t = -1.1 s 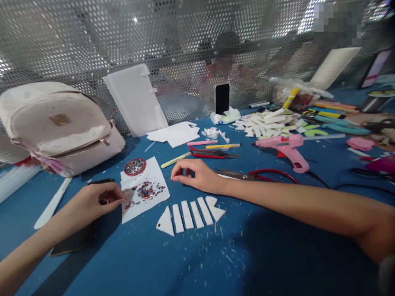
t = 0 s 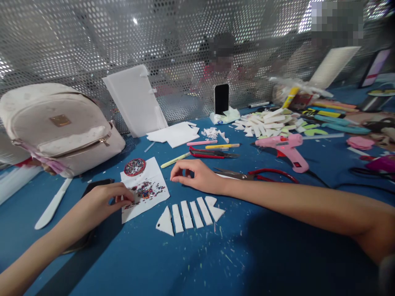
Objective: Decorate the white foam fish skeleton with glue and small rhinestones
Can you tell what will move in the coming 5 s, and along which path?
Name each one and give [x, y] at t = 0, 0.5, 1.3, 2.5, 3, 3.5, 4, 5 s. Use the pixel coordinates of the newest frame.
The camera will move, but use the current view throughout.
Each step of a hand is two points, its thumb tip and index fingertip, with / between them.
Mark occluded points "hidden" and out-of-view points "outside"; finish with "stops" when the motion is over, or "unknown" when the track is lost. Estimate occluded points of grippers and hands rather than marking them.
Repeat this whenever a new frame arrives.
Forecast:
left hand: [130, 200]/[134, 203] [130, 196]/[131, 200] [160, 189]/[162, 192] [159, 192]/[158, 191] [159, 192]/[158, 191] [162, 190]/[166, 192] [170, 190]/[168, 192] [167, 194]/[168, 198]
right hand: [172, 180]/[174, 182] [173, 180]/[174, 181] [172, 178]/[174, 180] [173, 184]/[175, 185] [173, 184]/[175, 186] [173, 187]/[175, 188] [173, 190]/[171, 190] [178, 161]/[181, 162]

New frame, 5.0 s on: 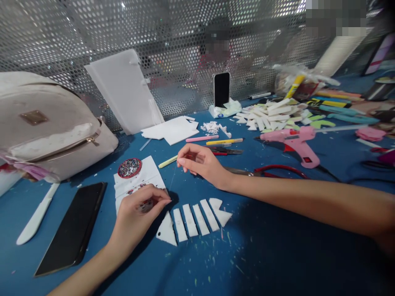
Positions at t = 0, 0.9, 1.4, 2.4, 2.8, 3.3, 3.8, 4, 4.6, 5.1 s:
left hand: [167, 198]/[169, 203] [165, 197]/[166, 201] [165, 197]/[164, 199] [164, 196]/[157, 197] stops
right hand: [178, 162]/[181, 163] [172, 198]/[168, 193] [171, 188]/[172, 188] [174, 175]/[176, 177] stops

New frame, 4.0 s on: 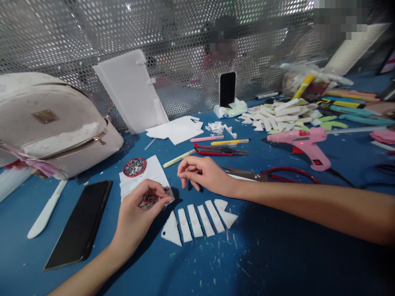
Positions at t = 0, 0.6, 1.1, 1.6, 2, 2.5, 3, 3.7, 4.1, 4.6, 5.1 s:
left hand: [169, 196]/[162, 197] [168, 196]/[163, 196] [168, 196]/[164, 196] [168, 196]/[164, 196] [168, 196]/[164, 196] [166, 193]/[165, 196] [170, 195]/[168, 198] [178, 204]/[174, 208] [174, 212]/[182, 218] [178, 209]/[182, 214] [177, 207]/[178, 213]
right hand: [180, 175]/[181, 177] [180, 175]/[181, 177] [180, 173]/[181, 174] [180, 174]/[181, 176] [180, 175]/[181, 177] [179, 176]/[181, 179] [178, 191]/[177, 191] [180, 178]/[182, 178] [180, 173]/[184, 174] [180, 185]/[179, 189] [178, 200]/[178, 198]

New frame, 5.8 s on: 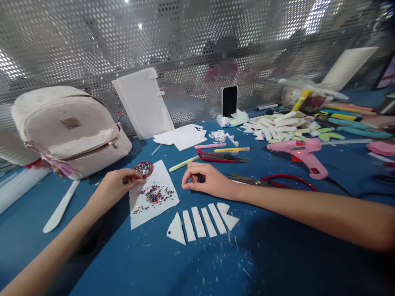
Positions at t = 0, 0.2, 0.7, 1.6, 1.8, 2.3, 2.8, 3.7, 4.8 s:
left hand: [143, 179]/[141, 181] [144, 182]/[142, 184] [142, 181]/[140, 182] [157, 190]/[159, 192] [152, 187]/[155, 188] [151, 191]/[158, 196] [154, 193]/[161, 196] [147, 189]/[151, 189] [149, 187]/[155, 184]

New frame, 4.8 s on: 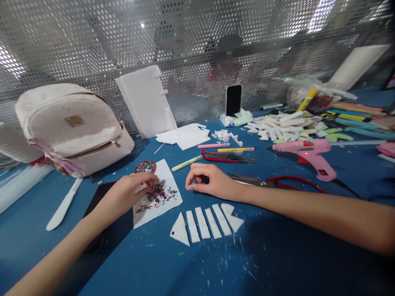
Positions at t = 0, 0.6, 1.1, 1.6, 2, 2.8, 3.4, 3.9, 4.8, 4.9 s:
left hand: [152, 187]/[158, 183] [153, 185]/[157, 181] [152, 185]/[155, 179] [154, 187]/[157, 181] [153, 182]/[153, 176] [172, 196]/[173, 185] [168, 196]/[165, 183] stops

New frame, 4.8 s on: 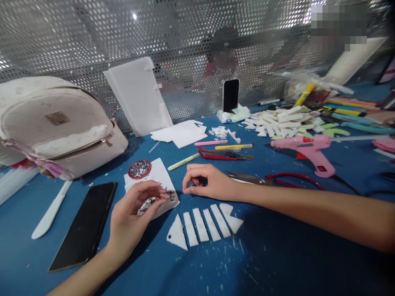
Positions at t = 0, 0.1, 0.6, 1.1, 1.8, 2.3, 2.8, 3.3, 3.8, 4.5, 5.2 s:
left hand: [162, 198]/[159, 187] [162, 198]/[159, 187] [162, 198]/[159, 187] [163, 198]/[160, 187] [164, 202]/[167, 195] [168, 203]/[170, 196] [175, 199]/[175, 190] [168, 197]/[167, 187] [163, 200]/[160, 189] [163, 202]/[159, 189] [163, 205]/[161, 192]

